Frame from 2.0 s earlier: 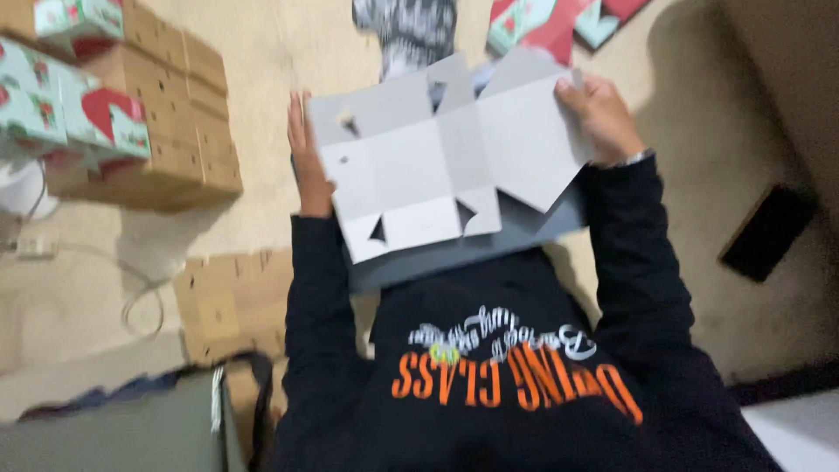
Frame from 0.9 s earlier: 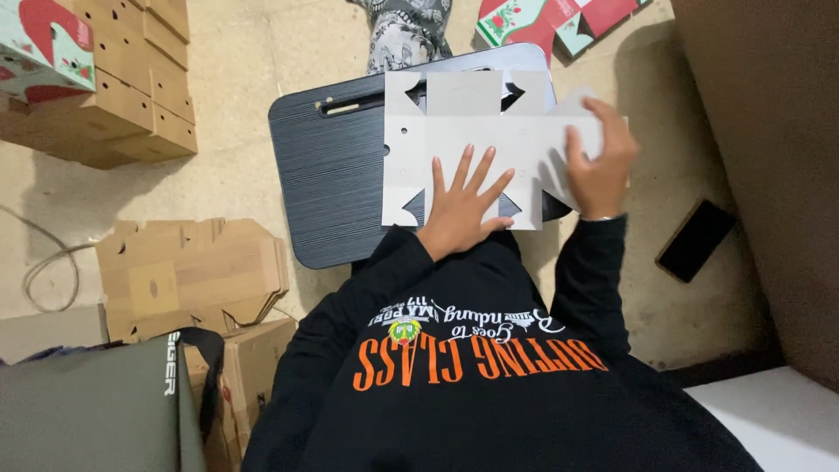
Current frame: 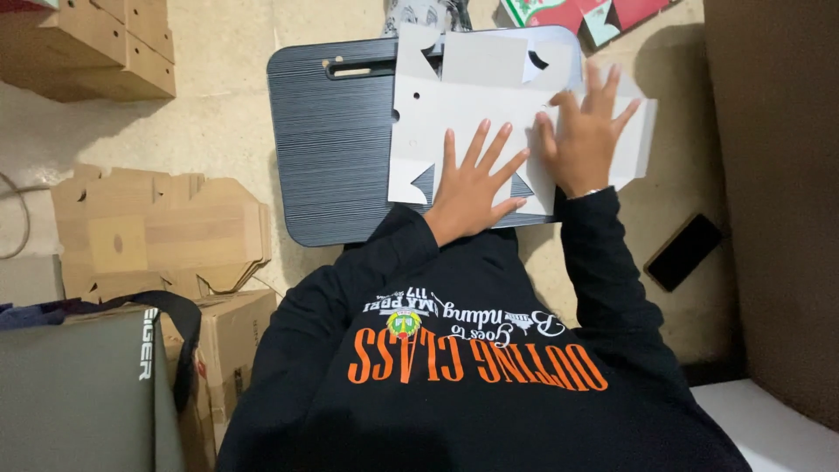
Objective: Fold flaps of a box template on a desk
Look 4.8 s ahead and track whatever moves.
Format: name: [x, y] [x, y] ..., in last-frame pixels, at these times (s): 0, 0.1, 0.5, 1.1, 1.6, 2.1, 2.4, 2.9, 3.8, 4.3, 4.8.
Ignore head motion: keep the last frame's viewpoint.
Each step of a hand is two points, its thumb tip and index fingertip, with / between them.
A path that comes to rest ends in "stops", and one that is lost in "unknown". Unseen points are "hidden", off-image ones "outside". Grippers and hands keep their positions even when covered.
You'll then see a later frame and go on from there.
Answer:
red and mint floral box template with white back: [511, 123] [510, 121] [511, 126] [511, 127] [506, 137] [502, 138] stops
left hand: [522, 200]/[527, 149] [521, 202]/[525, 151] [521, 202]/[525, 152] [521, 200]/[526, 149] [516, 219]/[521, 163] [514, 224]/[519, 166] [516, 242]/[518, 172] [493, 252]/[518, 178] [480, 222]/[515, 180] stops
right hand: [544, 112]/[558, 103] [556, 110]/[574, 96] [542, 107]/[562, 96] [545, 115]/[545, 112] [543, 123]/[540, 123] [543, 127]/[539, 125] [545, 135]/[539, 131] [551, 140]/[540, 137] [543, 146]/[532, 132] [543, 131]/[538, 127] [533, 140]/[534, 126]

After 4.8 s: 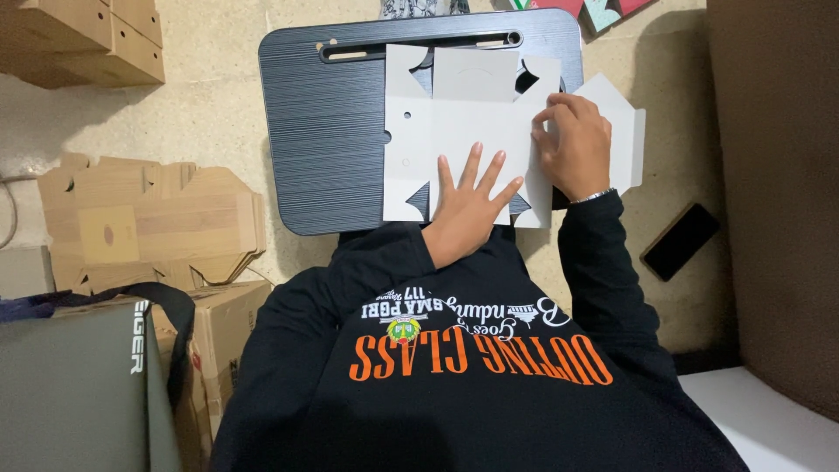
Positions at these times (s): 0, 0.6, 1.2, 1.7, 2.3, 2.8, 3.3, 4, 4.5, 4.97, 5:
red and mint floral box template with white back: [503, 136] [503, 135] [501, 135] [501, 136] [498, 99] [508, 78] [510, 80] [510, 73] [527, 70] [497, 69] [493, 67]
left hand: [485, 217]/[519, 180] [487, 214]/[519, 178] [486, 214]/[519, 179] [483, 215]/[517, 180] [526, 201]/[520, 135] [536, 174]/[528, 109] [537, 174]/[530, 108] [538, 172]/[531, 108] [545, 170]/[527, 99] stops
right hand: [540, 135]/[542, 122] [539, 132]/[545, 122] [547, 127]/[551, 118] [539, 92]/[548, 88] [540, 139]/[543, 120] [565, 96]/[559, 95] [566, 90]/[557, 94] [557, 105]/[549, 101] [709, 58]/[659, 44] [641, 58]/[621, 34] [630, 58]/[616, 35]

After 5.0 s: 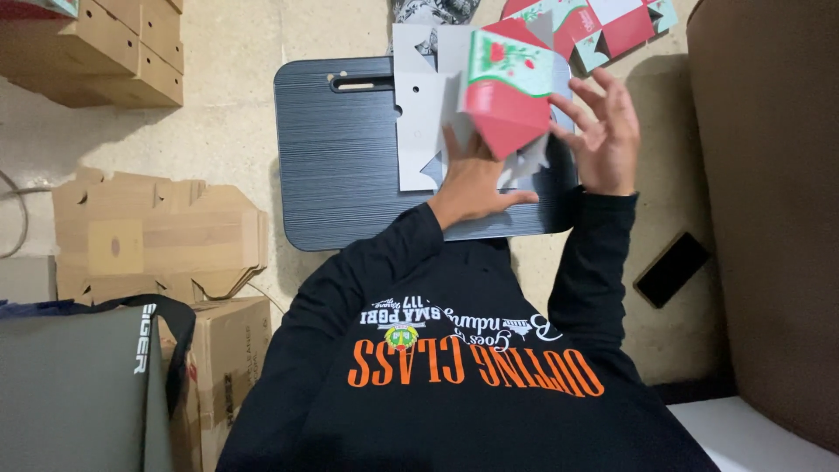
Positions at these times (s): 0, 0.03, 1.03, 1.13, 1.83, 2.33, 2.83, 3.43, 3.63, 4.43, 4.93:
red and mint floral box template with white back: [488, 102] [484, 100] [467, 103] [466, 103] [465, 106] [463, 106] [463, 104] [459, 109] [460, 109] [461, 114] [467, 111]
left hand: [534, 197]/[517, 126] [533, 193]/[515, 125] [476, 135]/[477, 128] [477, 136]/[479, 129] [479, 137]/[480, 127] [480, 139]/[481, 131] [483, 141]/[482, 132] [483, 141]/[482, 134] [482, 141]/[482, 135] [490, 150]/[493, 150] [488, 146]/[488, 144]
right hand: [613, 94]/[595, 75] [604, 94]/[591, 75] [508, 135]/[510, 118] [507, 134]/[509, 121] [512, 129]/[516, 127] [506, 132]/[515, 129] [523, 122]/[524, 127] [524, 124]/[524, 129] [524, 126]/[524, 133] [507, 149]/[513, 146] [551, 130]/[554, 134]

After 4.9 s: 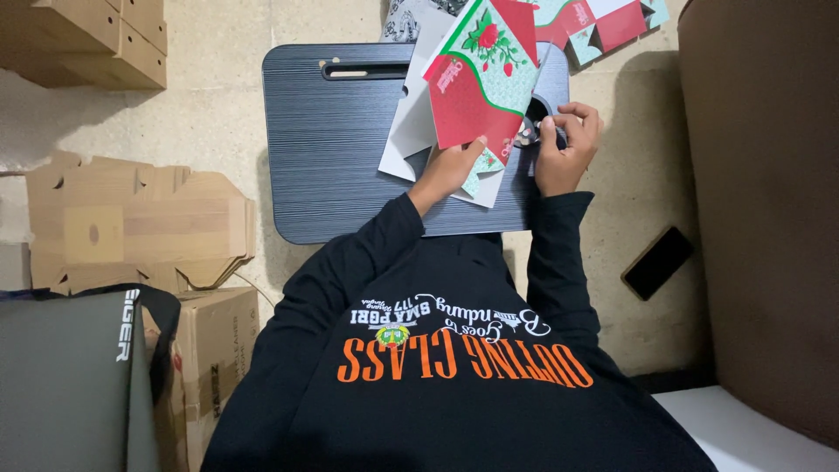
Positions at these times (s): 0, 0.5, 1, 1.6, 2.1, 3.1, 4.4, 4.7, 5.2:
red and mint floral box template with white back: [463, 102] [462, 105] [462, 97] [505, 142] [499, 141] [446, 138] stops
left hand: [483, 138]/[483, 137] [484, 140]/[482, 135] [492, 154]/[493, 145] [453, 164]/[464, 161] [409, 157]/[417, 132] [433, 195]/[419, 134] stops
right hand: [546, 123]/[549, 128] [550, 126]/[554, 131] [566, 115]/[566, 120] [638, 125]/[642, 100] [587, 157]/[628, 125] [541, 125]/[555, 107] [532, 119]/[563, 98] [526, 122]/[544, 116] [527, 121]/[552, 105]

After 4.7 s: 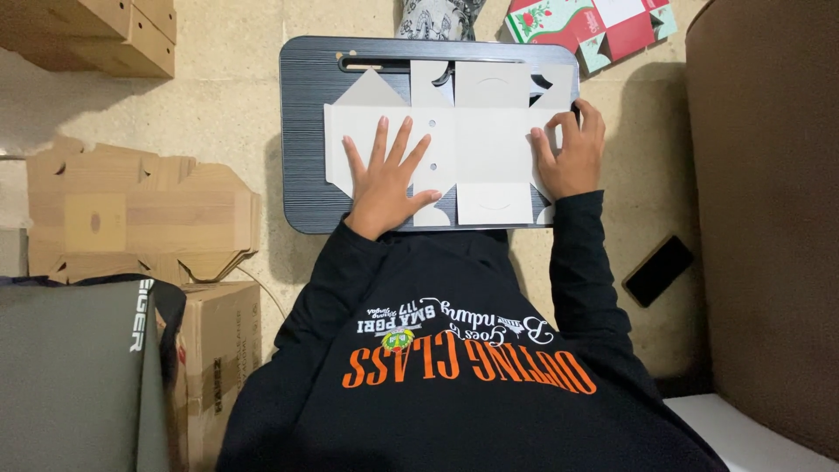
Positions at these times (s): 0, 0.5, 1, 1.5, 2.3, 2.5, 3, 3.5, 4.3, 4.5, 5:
red and mint floral box template with white back: [455, 142] [455, 143] [456, 144] [460, 147] [412, 161] [411, 159] [412, 159] [415, 156] [414, 154] [418, 153] [411, 125]
left hand: [439, 199]/[426, 139] [439, 200]/[426, 139] [440, 201]/[428, 138] [440, 211]/[441, 146] [473, 180]/[473, 147] [479, 160]/[483, 146] [480, 162]/[481, 147] [481, 165]/[480, 151] [484, 163]/[479, 143] [478, 146]/[473, 118] [463, 147]/[452, 105]
right hand: [536, 133]/[555, 128] [537, 132]/[562, 117] [540, 133]/[584, 101] [559, 132]/[582, 109] [492, 169]/[491, 140] [485, 158]/[494, 126] [491, 142]/[501, 145] [514, 131]/[515, 137] [574, 118]/[582, 108] [572, 122]/[580, 110] [558, 122]/[559, 117]

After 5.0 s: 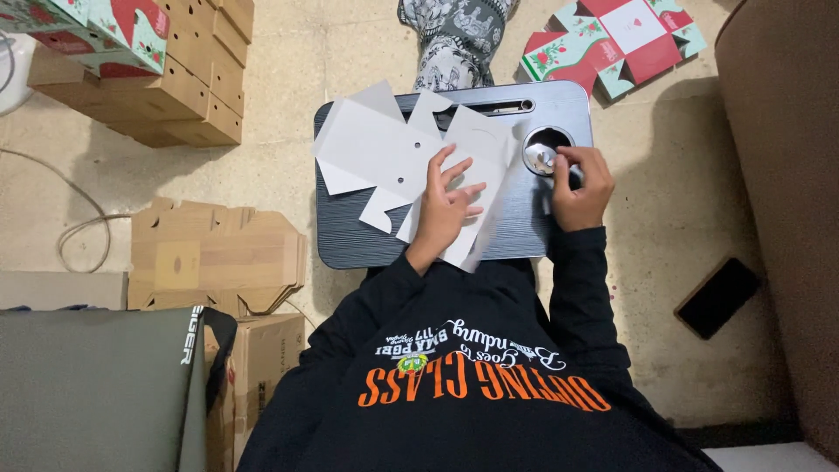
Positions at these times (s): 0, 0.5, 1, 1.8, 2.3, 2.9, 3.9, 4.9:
red and mint floral box template with white back: [419, 173] [398, 178] [394, 172] [390, 175] [384, 174] [386, 174] [394, 175] [422, 189]
left hand: [469, 189]/[457, 152] [470, 214]/[454, 164] [451, 232]/[450, 186] [450, 234]/[444, 188] [449, 235]/[442, 189] [447, 230]/[433, 184] [444, 218]/[430, 204] [414, 213]/[433, 204]
right hand: [561, 159]/[561, 153] [467, 218]/[462, 197] [464, 212]/[477, 203] [466, 196]/[486, 204] [464, 196]/[483, 203] [459, 213]/[479, 222] [461, 219]/[469, 211] [447, 237]/[450, 199]

